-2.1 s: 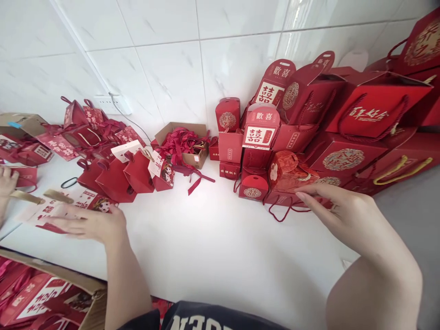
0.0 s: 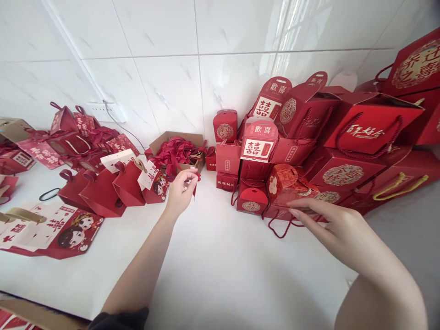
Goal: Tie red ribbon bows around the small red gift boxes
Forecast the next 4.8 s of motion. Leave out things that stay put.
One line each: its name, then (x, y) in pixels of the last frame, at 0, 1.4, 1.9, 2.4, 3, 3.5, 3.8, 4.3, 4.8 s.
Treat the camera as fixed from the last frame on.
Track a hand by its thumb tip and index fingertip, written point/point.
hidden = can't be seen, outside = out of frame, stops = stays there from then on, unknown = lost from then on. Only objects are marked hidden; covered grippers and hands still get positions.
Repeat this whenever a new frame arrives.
long red satin ribbon: (195, 181) hidden hidden (302, 217) (259, 211) (318, 260) (387, 224) (300, 226) (260, 222)
small red gift box with gold emblem: (252, 200) (252, 200) (252, 200) (252, 200) (252, 200) (252, 200) (254, 199) (233, 217) (227, 219)
left hand: (195, 179)/(198, 180) (200, 255)/(204, 250) (182, 201)/(182, 203) (212, 187)/(218, 179) (252, 236)/(254, 238) (236, 300)/(241, 300) (253, 197)/(249, 188) (239, 217)/(234, 217) (225, 220)/(234, 214)

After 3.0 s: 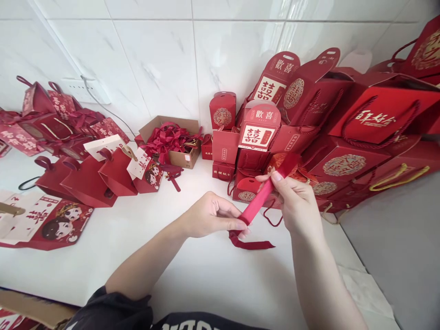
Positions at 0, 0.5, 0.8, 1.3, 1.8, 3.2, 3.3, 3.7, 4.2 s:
long red satin ribbon: (257, 204) (317, 254) (393, 218) (297, 219) (256, 214) (243, 222) (243, 222) (243, 219) (240, 225)
small red gift box with gold emblem: (246, 190) (246, 190) (250, 189) (229, 208) (222, 210) (220, 211) (220, 211) (218, 214) (222, 213)
left hand: (249, 229)/(251, 231) (231, 292)/(235, 291) (249, 187)/(245, 179) (235, 208)/(229, 208) (220, 211)/(230, 205) (228, 207)/(229, 209) (227, 207)/(227, 210) (223, 190)/(222, 195) (214, 195)/(220, 197)
right hand: (273, 174)/(262, 181) outside outside (288, 189)/(271, 176) (252, 200)/(241, 210) (243, 211)/(233, 216) (241, 211)/(234, 217) (235, 203)/(229, 209) (233, 197)/(229, 199)

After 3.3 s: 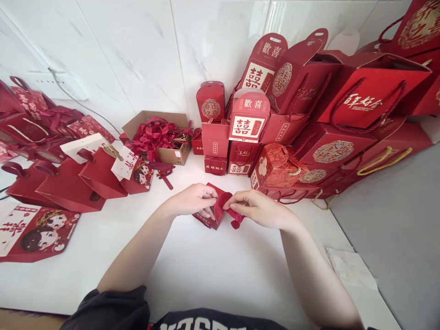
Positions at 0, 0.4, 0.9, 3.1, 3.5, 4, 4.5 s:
long red satin ribbon: (236, 216) (236, 214) (233, 220) (230, 214) (233, 217) (228, 211) (225, 205)
small red gift box with gold emblem: (212, 207) (209, 211) (214, 209) (218, 218) (218, 218) (215, 221) (212, 222)
left hand: (220, 202)/(220, 205) (213, 186)/(213, 191) (205, 191)/(212, 193) (154, 182)/(154, 180) (207, 208)/(207, 204) (200, 213)/(196, 214) (191, 211)/(187, 214)
right hand: (234, 206)/(226, 212) (226, 198)/(221, 205) (224, 192)/(220, 194) (246, 194)/(243, 199) (239, 211)/(244, 222) (237, 212)/(243, 219) (240, 202)/(248, 207)

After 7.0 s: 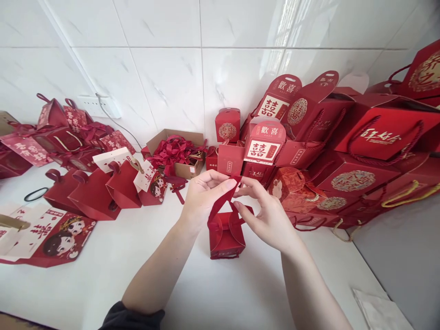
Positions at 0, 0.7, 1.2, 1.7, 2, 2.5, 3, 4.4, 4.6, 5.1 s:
long red satin ribbon: (225, 197) (241, 200) (247, 205) (252, 199) (254, 198) (258, 201) (261, 202) (237, 212) stops
small red gift box with gold emblem: (226, 237) (226, 237) (229, 240) (233, 242) (237, 245) (242, 242) (242, 240) (236, 234) (238, 234) (240, 237)
left hand: (235, 181)/(230, 182) (248, 193)/(234, 188) (227, 246)/(249, 214) (236, 246)/(249, 215) (239, 237)/(244, 221) (246, 234)/(248, 232) (246, 233)/(243, 232) (242, 226)/(240, 225) stops
right hand: (240, 202)/(236, 180) (254, 191)/(253, 190) (258, 190)/(253, 195) (275, 167)/(268, 176) (275, 157)/(268, 168) (280, 160)/(273, 170) (290, 161)/(283, 171) (249, 220)/(243, 219) (241, 219)/(236, 216) (240, 220)/(233, 209)

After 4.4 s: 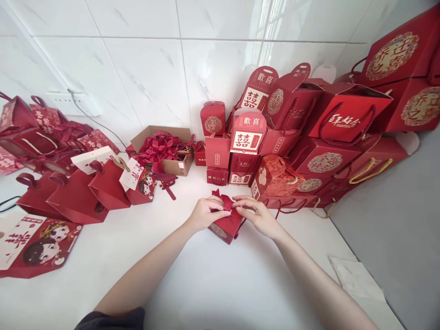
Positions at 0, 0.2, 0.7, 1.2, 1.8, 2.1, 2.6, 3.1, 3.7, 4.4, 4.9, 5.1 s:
long red satin ribbon: (226, 203) (225, 202) (226, 204) (234, 201) (228, 217) (234, 212) (218, 226) (215, 224) (233, 219) (235, 222) stops
right hand: (237, 209)/(233, 209) (230, 209)/(226, 206) (229, 210)/(222, 200) (249, 190)/(244, 194) (203, 252)/(207, 260) (196, 244)/(197, 250) (233, 206)/(235, 212) (241, 228)/(235, 233) (242, 215)/(237, 217) (237, 213)/(233, 214) (240, 211)/(234, 209) (241, 213)/(234, 212)

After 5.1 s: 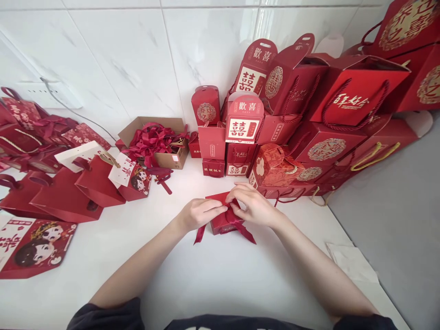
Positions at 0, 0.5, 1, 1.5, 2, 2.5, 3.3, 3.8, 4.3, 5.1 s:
long red satin ribbon: (232, 214) (230, 214) (230, 209) (230, 208) (226, 207) stops
left hand: (220, 211)/(227, 209) (220, 211)/(227, 209) (220, 210)/(228, 209) (220, 211)/(227, 209) (222, 212)/(212, 205) (214, 212)/(204, 217) (208, 212)/(204, 215) (200, 220)/(198, 224) (222, 210)/(223, 213) (224, 214)/(224, 209)
right hand: (236, 206)/(229, 205) (236, 206)/(228, 203) (249, 195)/(235, 188) (238, 210)/(241, 204) (236, 205)/(235, 199) (237, 206)/(236, 197) (240, 200)/(245, 209) (238, 207)/(244, 214) (236, 207)/(241, 214) (232, 211)/(220, 204)

